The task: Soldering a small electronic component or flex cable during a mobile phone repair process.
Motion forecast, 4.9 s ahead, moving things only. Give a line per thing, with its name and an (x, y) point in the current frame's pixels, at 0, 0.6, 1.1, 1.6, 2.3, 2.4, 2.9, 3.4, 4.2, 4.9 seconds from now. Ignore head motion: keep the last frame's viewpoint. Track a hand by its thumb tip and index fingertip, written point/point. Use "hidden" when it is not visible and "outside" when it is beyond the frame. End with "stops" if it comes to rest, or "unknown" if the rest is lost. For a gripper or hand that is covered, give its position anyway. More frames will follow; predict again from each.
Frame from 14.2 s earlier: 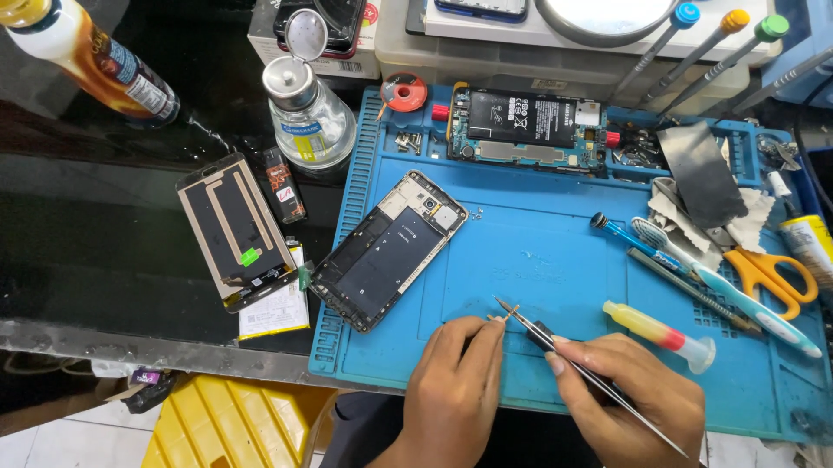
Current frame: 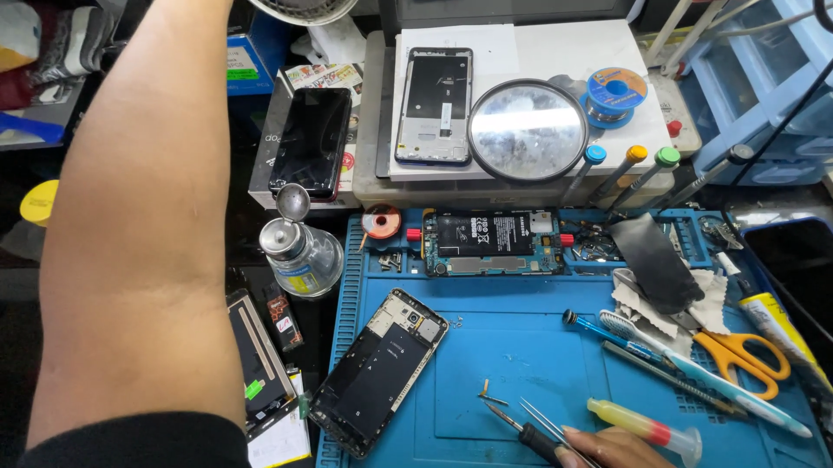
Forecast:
metal tweezers: (562, 438) hidden hidden (627, 448) (641, 443) (641, 446) (640, 443) (661, 452) outside outside
small flex cable: (488, 395) (488, 395) (488, 395) (488, 395) (491, 379) (490, 381) (488, 371) (497, 423) outside (482, 464)

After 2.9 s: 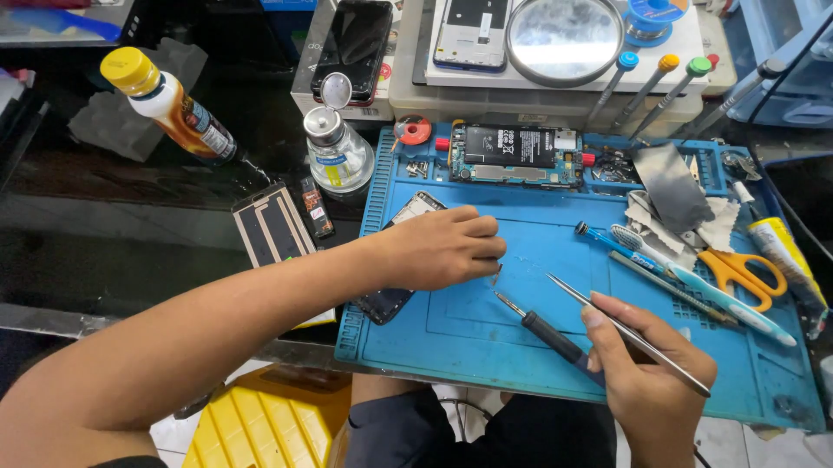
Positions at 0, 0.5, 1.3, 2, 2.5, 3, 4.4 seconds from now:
metal tweezers: (629, 334) (647, 332) (630, 358) (637, 358) (616, 353) (610, 352) (598, 347)
small flex cable: (496, 276) (503, 287) (480, 356) (484, 330) (515, 303) (502, 311) (498, 315)
left hand: (487, 263)/(490, 265) (486, 286)/(495, 291) (444, 346)/(471, 350) (470, 333)/(476, 325) (505, 303)/(512, 300) (491, 313)/(494, 308) (483, 321)/(488, 318)
right hand: (588, 316)/(596, 292) (620, 305)/(621, 275) (581, 341)/(599, 308) (592, 335)/(606, 307) (573, 334)/(584, 307) (579, 331)/(586, 300) (561, 328)/(570, 301)

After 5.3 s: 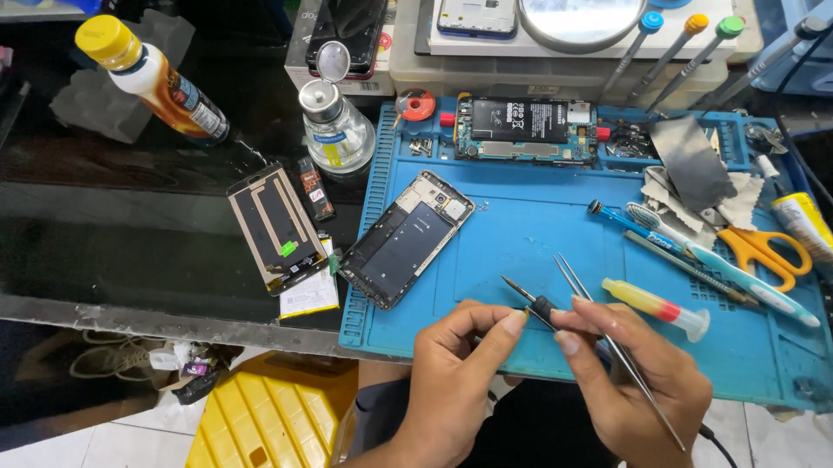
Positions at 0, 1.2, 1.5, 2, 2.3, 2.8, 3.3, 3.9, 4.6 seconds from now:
metal tweezers: (620, 352) (616, 345) (618, 346) (618, 347) (625, 349) (611, 350) (602, 347) (602, 331) (617, 292)
small flex cable: (526, 311) (527, 328) (540, 350) (539, 359) (535, 354) (531, 340) (529, 337) (525, 324) (506, 295)
left hand: (517, 318)/(525, 324) (512, 331)/(513, 335) (517, 344)/(522, 346) (516, 351)/(525, 347) (496, 350)/(484, 305) (513, 346)/(516, 336) (518, 339)/(520, 320) (510, 327)/(511, 326) (503, 299)/(493, 295)
right hand: (563, 336)/(578, 299) (563, 340)/(565, 300) (565, 353)/(566, 307) (563, 358)/(567, 311) (563, 356)/(574, 313) (549, 348)/(560, 310) (545, 348)/(561, 313) (567, 319)/(572, 277) (583, 274)/(591, 258)

